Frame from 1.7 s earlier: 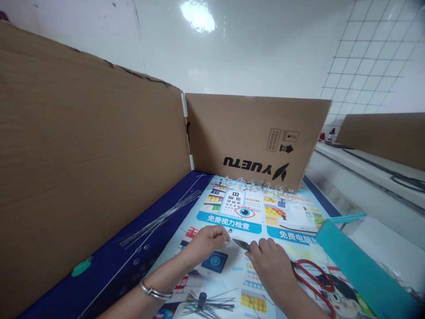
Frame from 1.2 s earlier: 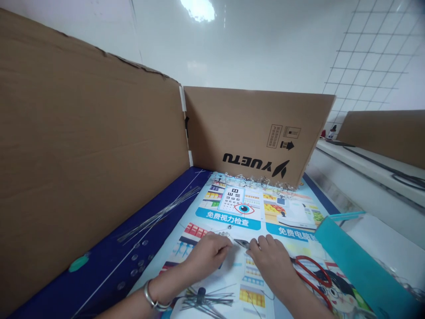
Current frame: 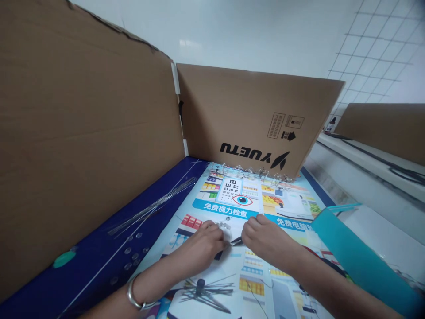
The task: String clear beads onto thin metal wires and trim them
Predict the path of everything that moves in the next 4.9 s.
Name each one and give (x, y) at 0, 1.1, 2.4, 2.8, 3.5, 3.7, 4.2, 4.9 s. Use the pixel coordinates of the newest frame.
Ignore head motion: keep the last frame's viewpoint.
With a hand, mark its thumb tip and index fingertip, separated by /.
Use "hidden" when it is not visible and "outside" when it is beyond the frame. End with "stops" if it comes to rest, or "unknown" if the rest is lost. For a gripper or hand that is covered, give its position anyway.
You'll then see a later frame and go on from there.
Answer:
right hand: (252, 238)/(251, 240) (242, 236)/(244, 236) (244, 242)/(246, 242) (249, 248)/(249, 247) (251, 242)/(250, 242) (251, 241)/(251, 242) (247, 239)/(248, 240) (247, 242)/(247, 242)

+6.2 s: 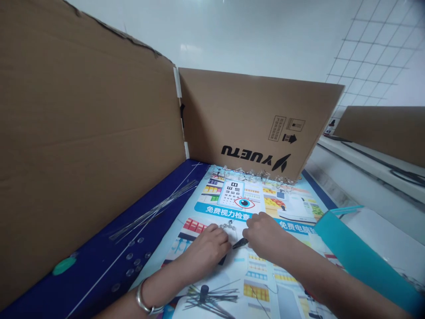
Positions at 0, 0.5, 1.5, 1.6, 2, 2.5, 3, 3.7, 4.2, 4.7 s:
yellow-handled pliers: (242, 242) (239, 243) (246, 233) (246, 234) (249, 232) (240, 242) stops
thin wire strung with clear beads: (228, 228) (230, 228) (229, 239) (227, 246) (226, 248) (222, 235) (226, 240) (221, 235) (213, 225) (210, 220)
left hand: (229, 249)/(229, 251) (230, 247)/(229, 250) (224, 232)/(227, 240) (225, 232)/(227, 240) (225, 230)/(225, 236) (217, 224)/(216, 216) (221, 236)/(226, 234) (217, 229)/(220, 227) (217, 242)/(228, 235) (221, 246)/(229, 244)
right hand: (250, 243)/(252, 240) (252, 240)/(252, 245) (240, 241)/(238, 234) (240, 243)/(238, 234) (242, 240)/(243, 241) (235, 245)/(240, 254) (235, 244)/(240, 254) (237, 244)/(240, 257) stops

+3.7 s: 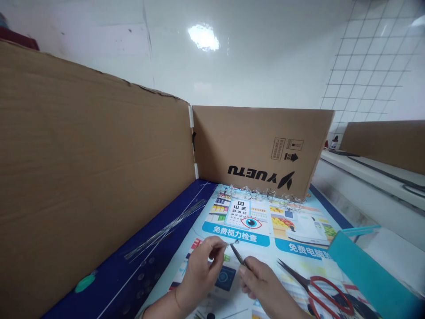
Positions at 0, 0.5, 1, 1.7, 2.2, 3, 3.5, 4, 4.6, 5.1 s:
thin wire strung with clear beads: (226, 255) (218, 244) (215, 239) (215, 238) (214, 236) (218, 234) (226, 265) (226, 265) (231, 267) (232, 273)
left hand: (222, 249)/(225, 246) (222, 263)/(232, 255) (226, 266)/(233, 264) (227, 267)/(233, 264) (224, 264)/(232, 262) (223, 252)/(232, 252) (222, 247)/(228, 247) (223, 242)/(225, 250) (228, 252)/(230, 257) (228, 257)/(233, 252)

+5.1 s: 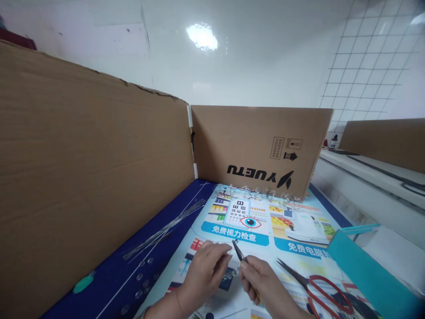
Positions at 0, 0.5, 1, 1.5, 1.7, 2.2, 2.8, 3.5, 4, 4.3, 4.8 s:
yellow-handled pliers: (242, 259) (241, 261) (247, 258) (248, 261) (248, 263) (247, 269) (247, 273) (247, 273) (248, 265) (247, 266) (245, 277)
thin wire strung with clear beads: (230, 273) (229, 280) (224, 248) (230, 288) (231, 299) (233, 310) (232, 314) (231, 314) (231, 299) (229, 301) outside
left hand: (227, 257)/(232, 251) (230, 253)/(230, 263) (224, 241)/(223, 248) (229, 252)/(227, 258) (230, 260)/(228, 265) (233, 272)/(232, 274) (232, 278)/(230, 277) (231, 277)/(230, 276) (236, 256)/(233, 269) (233, 263)/(228, 271) (234, 281)/(227, 283)
right hand: (240, 263)/(242, 279) (240, 263)/(245, 280) (245, 261)/(253, 271) (249, 267)/(247, 264) (248, 269)/(246, 266) (249, 272)/(247, 272) (249, 274)/(249, 276) (249, 275)/(250, 280) (244, 268)/(249, 275) (245, 271)/(247, 274) (251, 276)/(248, 275)

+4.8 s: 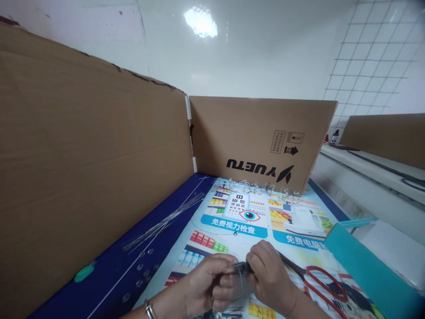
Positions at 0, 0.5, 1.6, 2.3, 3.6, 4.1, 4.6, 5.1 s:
yellow-handled pliers: (244, 268) (244, 272) (245, 264) (249, 251) (241, 254) (241, 253) (258, 259) (262, 255)
thin wire strung with clear beads: (224, 313) (215, 312) (214, 302) (223, 279) (228, 246) (229, 248) (225, 253) (227, 277)
left hand: (233, 271)/(226, 273) (235, 274)/(225, 278) (235, 266)/(230, 270) (229, 246)/(228, 256) (225, 253)/(227, 256) (225, 255)/(226, 260) (222, 238)/(223, 248) (223, 250)/(223, 257)
right hand: (250, 266)/(247, 266) (250, 269)/(249, 272) (250, 265)/(250, 270) (249, 254)/(251, 258) (239, 256)/(244, 271) (240, 256)/(245, 273) (258, 262)/(262, 266) (249, 260)/(240, 257)

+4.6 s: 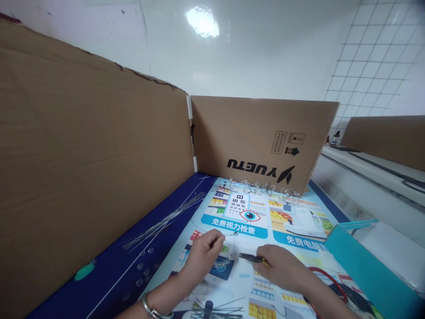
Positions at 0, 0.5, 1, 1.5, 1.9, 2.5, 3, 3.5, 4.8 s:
yellow-handled pliers: (258, 260) (263, 255) (267, 251) stops
thin wire strung with clear beads: (226, 253) (227, 277) (226, 277) (226, 272) (230, 269) (230, 271) (232, 269) (233, 271) (233, 273)
left hand: (222, 238)/(223, 248) (223, 250)/(224, 257) (223, 249)/(222, 253) (220, 244)/(218, 247) (220, 245)/(218, 249) (223, 245)/(221, 247) (220, 244)/(220, 246) (221, 271)/(227, 273) (218, 249)/(223, 252)
right hand: (259, 263)/(262, 266) (250, 260)/(240, 257) (245, 270)/(234, 276) (245, 269)/(238, 277) (246, 269)/(234, 272) (244, 265)/(235, 269) (245, 267)/(234, 267) (236, 274)/(235, 276) (232, 246)/(232, 249)

